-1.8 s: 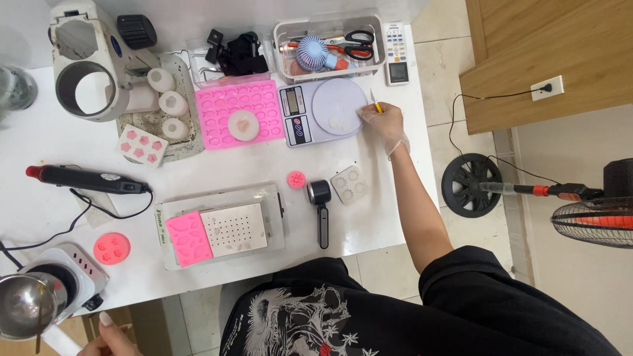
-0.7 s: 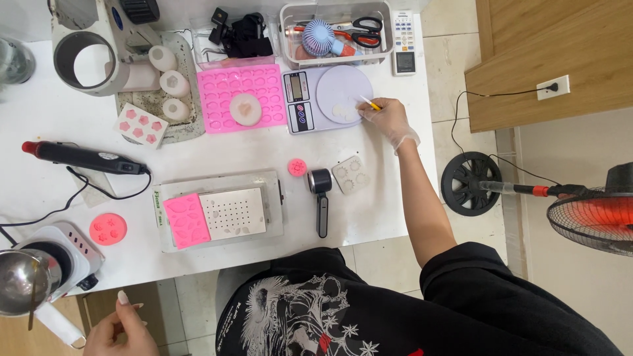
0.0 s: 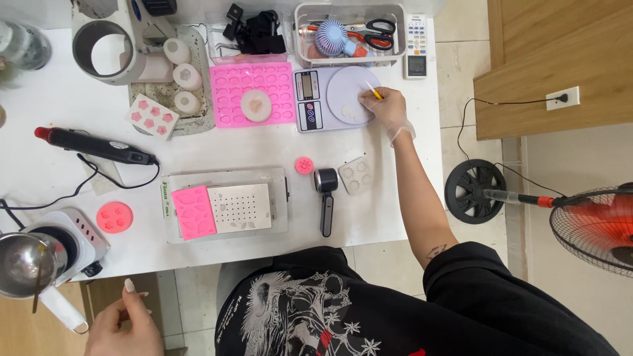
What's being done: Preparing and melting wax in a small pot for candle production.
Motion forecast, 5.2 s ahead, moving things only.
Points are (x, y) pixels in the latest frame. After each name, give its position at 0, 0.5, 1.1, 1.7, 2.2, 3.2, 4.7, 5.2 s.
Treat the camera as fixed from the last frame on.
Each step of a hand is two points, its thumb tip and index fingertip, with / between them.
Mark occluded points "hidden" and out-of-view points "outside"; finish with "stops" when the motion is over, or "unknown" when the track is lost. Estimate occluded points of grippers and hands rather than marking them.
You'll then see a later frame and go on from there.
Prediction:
yellow-handled craft knife: (376, 93) (372, 95) (377, 91) (383, 84) (328, 157) (279, 230) (254, 164) (137, 253)
small white wax piece: (360, 97) (355, 99) (362, 99) (364, 85) (310, 155) (266, 210) (218, 157) (101, 250)
left hand: (132, 286)/(142, 306) (132, 288)/(141, 306) (132, 286)/(143, 297) (142, 264)/(140, 273) (198, 243)/(189, 231) (210, 254)/(208, 240) unknown
right hand: (363, 100)/(363, 96) (359, 103)/(360, 100) (364, 100)/(366, 98) (367, 84)/(367, 86) (310, 158)/(312, 155) (279, 220)/(262, 210) (228, 167)/(220, 154) (109, 261)/(102, 249)

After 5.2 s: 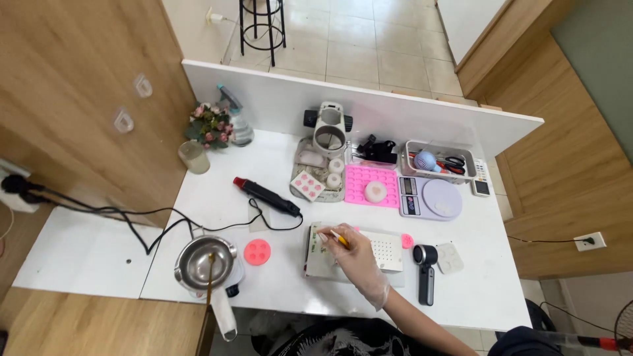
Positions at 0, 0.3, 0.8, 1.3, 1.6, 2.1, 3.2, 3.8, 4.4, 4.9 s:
yellow-handled craft knife: (341, 239) (300, 244) (281, 252) (248, 251) (259, 247) (260, 252) (261, 245) (234, 259) (220, 260) (218, 255)
small white wax piece: (319, 232) (277, 238) (256, 253) (242, 253) (233, 252) (233, 257) (234, 252) (204, 275) (195, 274) (196, 274)
right hand: (324, 240)/(317, 234) (281, 247)/(277, 239) (263, 258)/(258, 252) (235, 262)/(227, 258) (238, 254)/(235, 250) (239, 260)/(236, 252) (242, 259)/(240, 255) (215, 277)/(206, 270) (200, 278)/(197, 272) (197, 274)/(196, 270)

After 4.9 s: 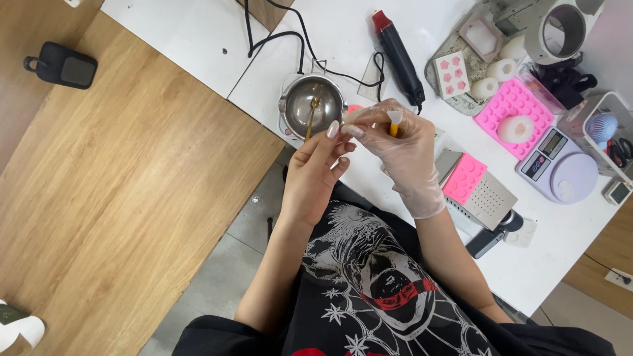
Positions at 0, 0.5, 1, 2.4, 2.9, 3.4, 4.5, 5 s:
yellow-handled craft knife: (395, 128) (408, 121) (394, 134) (369, 141) (379, 153) (380, 151) stops
small white wax piece: (342, 125) (342, 126) (342, 125) (336, 113) (341, 120) (345, 123) stops
left hand: (330, 131)/(344, 130) (327, 133)/(341, 126) (327, 133)/(337, 124) (321, 129)/(331, 114) (327, 132)/(344, 116) (333, 133)/(349, 121) stops
right hand: (353, 129)/(354, 124) (411, 108)/(366, 108) (401, 117)/(357, 116) (367, 136)/(358, 144) (356, 149)/(357, 122) (358, 150)/(363, 123) (360, 146)/(366, 120) (360, 144)/(366, 120)

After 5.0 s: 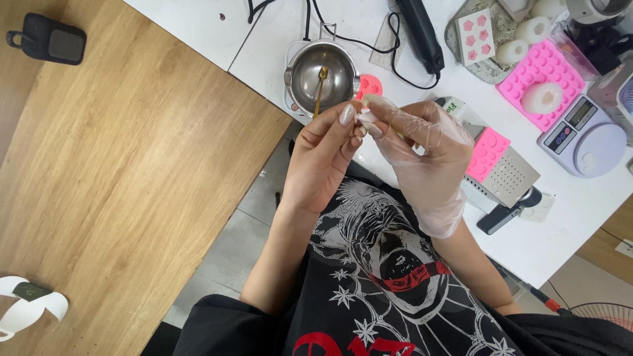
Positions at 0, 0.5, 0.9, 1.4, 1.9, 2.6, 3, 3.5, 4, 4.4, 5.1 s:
yellow-handled craft knife: (393, 131) (393, 131) (390, 127) (386, 119) (383, 124) stops
left hand: (343, 114)/(361, 104) (340, 116)/(357, 106) (341, 115)/(356, 104) (334, 109)/(348, 97) (330, 102)/(348, 96) (334, 105)/(348, 102) (332, 107)/(345, 105) stops
right hand: (370, 126)/(378, 99) (369, 125)/(377, 99) (366, 121)/(374, 93) (367, 113)/(373, 90) (359, 121)/(367, 96) stops

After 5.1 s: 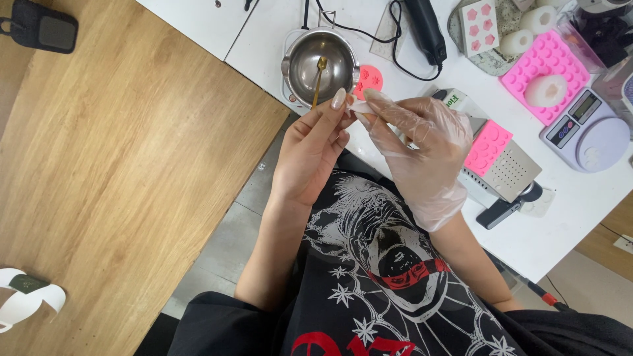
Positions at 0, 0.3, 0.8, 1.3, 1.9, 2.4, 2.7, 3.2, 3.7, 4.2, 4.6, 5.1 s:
yellow-handled craft knife: (386, 122) (384, 121) (385, 122) (382, 108) (370, 99) (352, 96) (351, 92) (346, 97) (364, 104) (362, 104) (360, 106) (380, 118)
small white wax piece: (349, 99) (349, 99) (349, 99) (348, 89) (329, 78) (326, 83) (329, 86) (327, 91) (304, 119) (350, 139) (353, 130) (345, 130)
left hand: (332, 105)/(347, 98) (333, 105)/(347, 98) (336, 104)/(348, 100) (336, 96)/(344, 89) (323, 85)/(326, 73) (320, 92)/(327, 77) (325, 96)/(330, 80) (322, 97)/(323, 79) (297, 122)/(291, 92) (347, 144)/(353, 135) (349, 135)/(354, 127) (342, 138)/(345, 124)
right hand: (362, 118)/(371, 95) (361, 118)/(370, 95) (363, 117)/(370, 95) (363, 100)/(372, 83) (357, 90)/(358, 81) (345, 94)/(344, 86) (342, 89)/(345, 85) (338, 98)/(339, 91) (355, 99)/(352, 108) (352, 99)/(355, 108) (353, 104)/(358, 107) (366, 118)/(370, 120)

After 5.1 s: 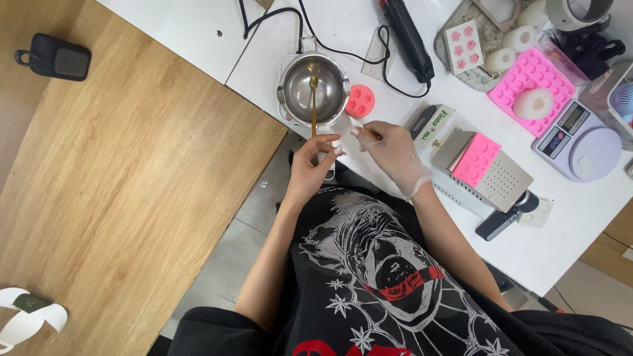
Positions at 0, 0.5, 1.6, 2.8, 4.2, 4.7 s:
yellow-handled craft knife: (370, 132) (361, 149) (401, 138) (556, 213) (529, 215) (534, 217)
small white wax piece: (338, 144) (323, 147) (370, 123) (561, 186) (542, 195) (536, 198)
left hand: (336, 151)/(339, 138) (322, 154)/(322, 139) (359, 126)/(364, 121) (559, 191)/(558, 187) (550, 208)/(563, 201) (537, 211)/(551, 202)
right hand: (357, 131)/(362, 134) (336, 160)/(330, 139) (380, 132)/(372, 129) (560, 189)/(550, 199) (532, 193)/(524, 199) (534, 196)/(517, 200)

